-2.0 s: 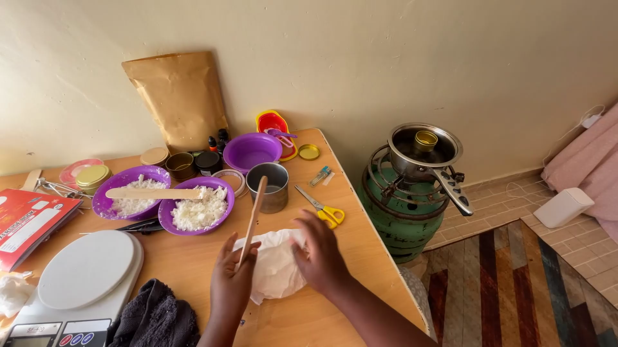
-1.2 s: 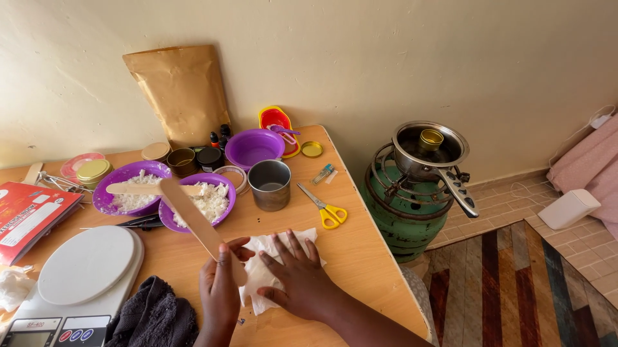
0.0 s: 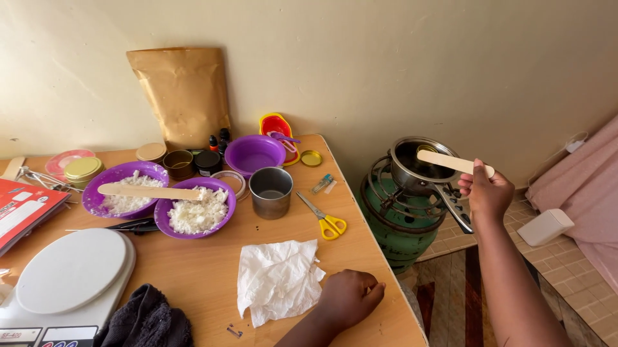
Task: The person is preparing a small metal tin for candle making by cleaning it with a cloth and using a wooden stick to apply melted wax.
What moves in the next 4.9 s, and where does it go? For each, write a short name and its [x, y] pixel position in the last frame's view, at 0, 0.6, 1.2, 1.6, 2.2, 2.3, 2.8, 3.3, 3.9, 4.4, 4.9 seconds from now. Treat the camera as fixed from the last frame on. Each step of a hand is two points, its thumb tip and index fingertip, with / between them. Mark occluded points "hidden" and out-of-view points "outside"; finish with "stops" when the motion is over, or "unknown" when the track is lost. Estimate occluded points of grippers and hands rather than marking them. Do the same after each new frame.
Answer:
wooden craft stick: [456, 164] [444, 158] [441, 165] [439, 168] [432, 166] [432, 166] [436, 164] [440, 170] [436, 170] [445, 161] [355, 227]
small gold metal tin: [425, 151] [424, 154] [424, 156] [424, 160] [409, 161] [409, 160] [419, 163] [425, 166] [418, 164] [427, 163] [436, 163]
left hand: [382, 284]/[363, 300] [383, 292]/[364, 305] [382, 291]/[364, 304] [382, 291]/[365, 303] [382, 291]/[363, 304] [382, 292]/[364, 303] [382, 292]/[364, 303] [381, 292]/[364, 304] [381, 292]/[363, 304] [380, 291]/[361, 304] [365, 250]/[377, 261]
right hand: [478, 162]/[470, 167] [451, 162]/[447, 160] [446, 168]/[443, 165] [445, 172]/[441, 170] [438, 169]/[435, 167] [438, 170]/[434, 168] [442, 168]/[440, 167] [443, 170]/[439, 171] [441, 173]/[437, 172] [451, 166]/[448, 164] [367, 263]/[366, 245]

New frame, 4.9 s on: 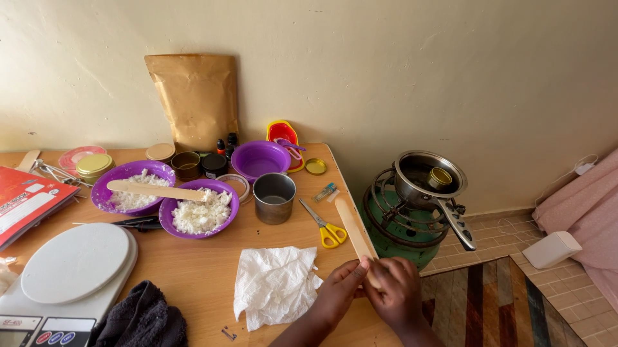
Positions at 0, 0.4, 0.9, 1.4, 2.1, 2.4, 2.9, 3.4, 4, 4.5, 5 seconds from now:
wooden craft stick: [357, 236] [380, 209] [394, 201] [399, 200] [396, 206] [396, 207] [396, 207] [396, 208] [397, 208] [395, 209] [396, 198]
left hand: [366, 260]/[378, 272] [382, 230]/[394, 235] [385, 223]/[396, 233] [389, 223]/[402, 231] [394, 224]/[402, 229] [394, 225]/[402, 229] [394, 225]/[403, 229] [394, 224]/[403, 230] [394, 225]/[404, 230] [394, 225]/[403, 230] [395, 218]/[396, 239]
right hand: [367, 273]/[368, 255] [403, 275]/[402, 255] [418, 246]/[437, 238] [411, 227]/[423, 229] [408, 225]/[418, 234] [410, 226]/[415, 234] [404, 221]/[416, 234] [407, 220]/[416, 235] [404, 216]/[413, 241] [408, 218]/[415, 241] [404, 227]/[390, 232]

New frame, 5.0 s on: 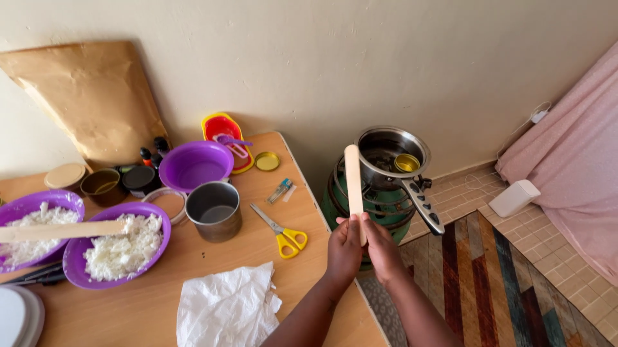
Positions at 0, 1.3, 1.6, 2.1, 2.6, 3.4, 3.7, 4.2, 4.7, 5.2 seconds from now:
wooden craft stick: [354, 191] [405, 168] [393, 164] [386, 165] [382, 166] [401, 152] [419, 152] [407, 164] [406, 162] [410, 160]
small gold metal tin: [407, 164] [390, 158] [375, 155] [369, 156] [368, 153] [373, 151] [376, 153] [375, 151] [375, 145] [374, 145]
left hand: [355, 216]/[359, 240] [363, 221]/[374, 243] stops
right hand: [367, 222]/[354, 228] [407, 176]/[410, 169] [395, 170]/[397, 166] [398, 166]/[394, 162] [392, 168]/[387, 161] [415, 153]/[409, 150] [436, 151]/[430, 146] [429, 165]/[427, 160] [433, 167]/[429, 162] [436, 164]/[431, 158]

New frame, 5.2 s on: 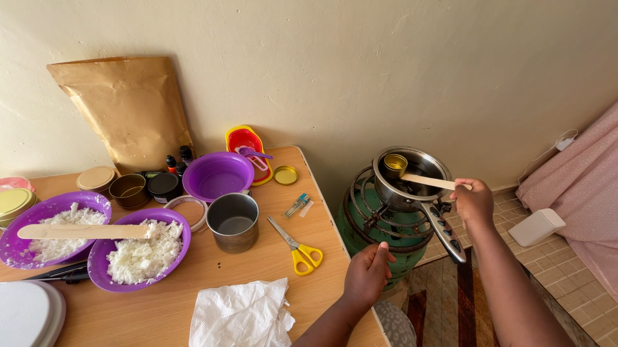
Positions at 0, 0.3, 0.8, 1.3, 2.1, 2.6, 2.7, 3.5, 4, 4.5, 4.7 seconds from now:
wooden craft stick: [432, 182] [442, 174] [433, 183] [431, 191] [425, 184] [424, 185] [424, 184] [424, 186] [434, 177] [433, 198] [401, 237]
small gold metal tin: [395, 165] [393, 165] [391, 172] [391, 175] [393, 168] [393, 165] [392, 164] [393, 163] [401, 152] [383, 164] [346, 198]
left hand: [384, 242]/[393, 265] [385, 243]/[395, 266] [385, 243]/[394, 265] [385, 243]/[394, 265] [384, 243]/[395, 266] [385, 243]/[395, 265] [386, 242]/[395, 265] [385, 243]/[395, 265] [388, 245]/[396, 267] [367, 289]/[365, 300] [240, 283]/[240, 281]
right hand: [459, 188]/[453, 182] [471, 178]/[463, 173] [466, 187]/[457, 182] [462, 192]/[456, 191] [448, 195]/[447, 189] [446, 196]/[449, 191] [446, 197]/[451, 192] [446, 199]/[449, 195] [461, 195]/[467, 191] [477, 217]/[481, 211] [452, 252]/[454, 246]

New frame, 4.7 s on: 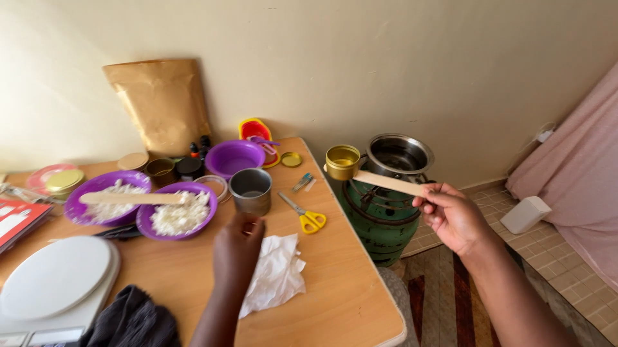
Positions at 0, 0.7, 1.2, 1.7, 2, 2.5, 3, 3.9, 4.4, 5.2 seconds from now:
wooden craft stick: [384, 182] [319, 261] [299, 260] [341, 234] [321, 260] stops
small gold metal tin: [342, 162] [270, 245] [251, 245] [246, 242] [251, 238] [248, 240] [242, 242] [241, 256] [234, 248] [240, 265]
white paper napkin: [272, 272] [259, 265] [264, 244] [255, 239] [259, 237] [248, 237] [249, 235] [244, 247] [233, 240] [232, 238]
left hand: [262, 222]/[261, 224] [243, 243]/[233, 250] [227, 234]/[246, 229] [210, 232]/[239, 221] [204, 229]/[244, 215] [222, 229]/[247, 219] [229, 227]/[246, 221] [235, 229]/[250, 230] [210, 227]/[232, 221] [225, 225]/[234, 228]
right hand: [425, 196]/[427, 191] [355, 268]/[355, 266] [335, 265]/[335, 265] [381, 252]/[379, 244] [343, 281]/[345, 265] [239, 257]/[238, 219] [238, 264]/[261, 213] [260, 235]/[246, 214] [235, 263]/[245, 223] [239, 292]/[233, 249]

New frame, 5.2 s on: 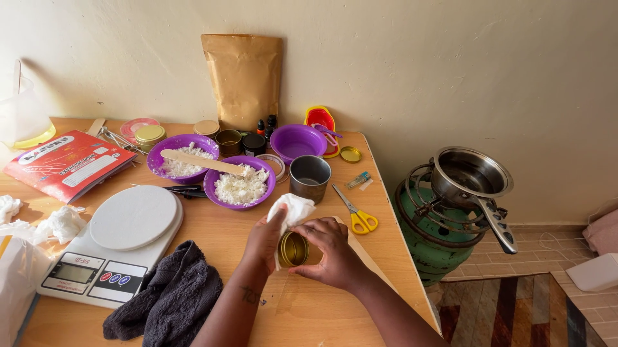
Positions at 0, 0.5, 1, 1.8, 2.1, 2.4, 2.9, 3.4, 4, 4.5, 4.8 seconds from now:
small gold metal tin: [293, 248] [308, 232] [328, 211] [316, 223] [296, 243] [296, 244] [291, 246] [300, 251] stops
white paper napkin: [288, 220] [273, 221] [304, 249] [290, 263] [290, 270] stops
crumpled white tissue: [65, 224] [65, 224] [65, 224] [65, 224] [65, 224] [65, 224] [62, 216] [312, 212] [310, 218] [317, 225] [322, 219]
left hand: [284, 206]/[290, 210] [278, 225]/[271, 210] [307, 277]/[295, 227] [286, 246]/[268, 221] [273, 246]/[261, 210] [93, 217]/[77, 212] [90, 219]/[92, 220] [296, 210]/[287, 212] [282, 201]/[288, 203] [330, 236]/[312, 208] [308, 214]/[295, 200]
right hand: [288, 274]/[290, 231] [301, 250]/[311, 216] [321, 227]/[343, 199] [309, 236]/[326, 205] [289, 261]/[293, 225] [290, 256]/[297, 221] [293, 244]/[289, 230] [330, 239]/[335, 211] [342, 216]/[338, 210] [328, 226]/[326, 214] [349, 216]/[342, 213]

